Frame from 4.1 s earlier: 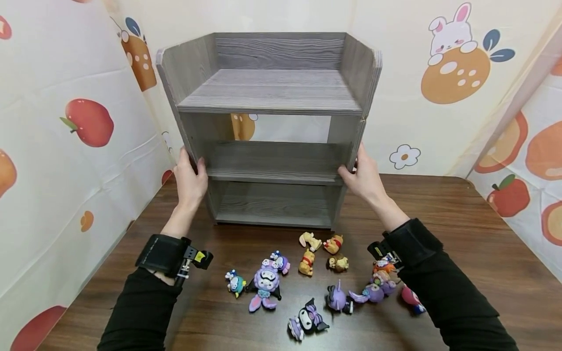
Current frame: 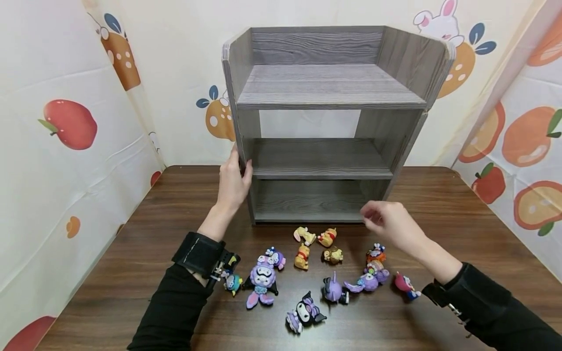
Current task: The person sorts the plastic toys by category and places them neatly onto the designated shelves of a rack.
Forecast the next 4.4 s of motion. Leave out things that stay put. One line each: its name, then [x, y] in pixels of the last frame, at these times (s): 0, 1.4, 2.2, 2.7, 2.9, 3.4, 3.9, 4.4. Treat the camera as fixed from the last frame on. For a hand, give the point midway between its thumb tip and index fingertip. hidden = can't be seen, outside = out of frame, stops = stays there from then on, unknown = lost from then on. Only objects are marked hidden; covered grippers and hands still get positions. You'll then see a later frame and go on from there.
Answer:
Doraemon figurine with orange crab hat: [376, 254] [377, 248] [377, 245] [378, 243] [380, 241] [392, 216] [408, 165] [408, 95]
right hand: [365, 219] [374, 250] [380, 239] [381, 245] [383, 241] [392, 219] [403, 169] [406, 93]

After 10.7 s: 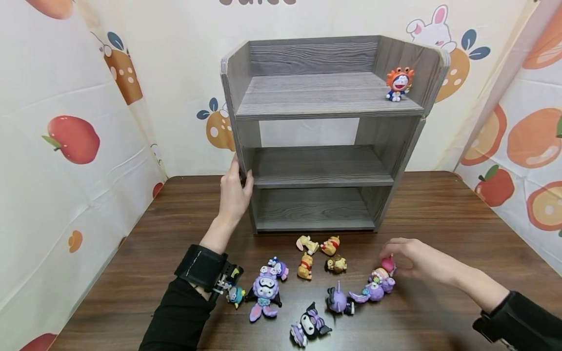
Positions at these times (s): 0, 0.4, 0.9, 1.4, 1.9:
Doraemon figurine with pink hat: [388, 266] [388, 265] [387, 245] [391, 203] [382, 124]
right hand: [389, 269] [388, 270] [388, 249] [391, 204] [384, 125]

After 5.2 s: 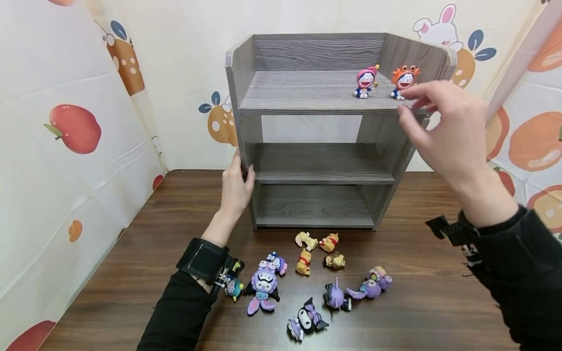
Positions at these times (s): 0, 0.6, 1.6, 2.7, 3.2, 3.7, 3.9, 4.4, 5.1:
Doraemon figurine with teal hat: [234, 288] [234, 288] [234, 288] [234, 288] [234, 288] [235, 288] [235, 289] [237, 269] [239, 263]
left hand: [247, 154] [246, 154] [246, 154] [252, 229] [242, 284] [237, 296] [236, 296] [241, 277] [240, 268]
right hand: [407, 95] [426, 121] [401, 136] stops

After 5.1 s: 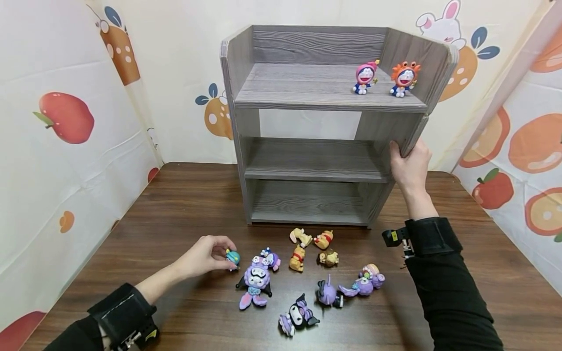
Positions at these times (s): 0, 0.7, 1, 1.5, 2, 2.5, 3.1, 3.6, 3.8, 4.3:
Doraemon figurine with teal hat: [233, 258] [233, 261] [234, 262] [256, 243] [294, 184] [312, 99] [317, 67] [320, 72] [322, 76] [322, 76]
left hand: [234, 263] [235, 264] [235, 263] [259, 242] [297, 182] [317, 95] [323, 57] [324, 60] stops

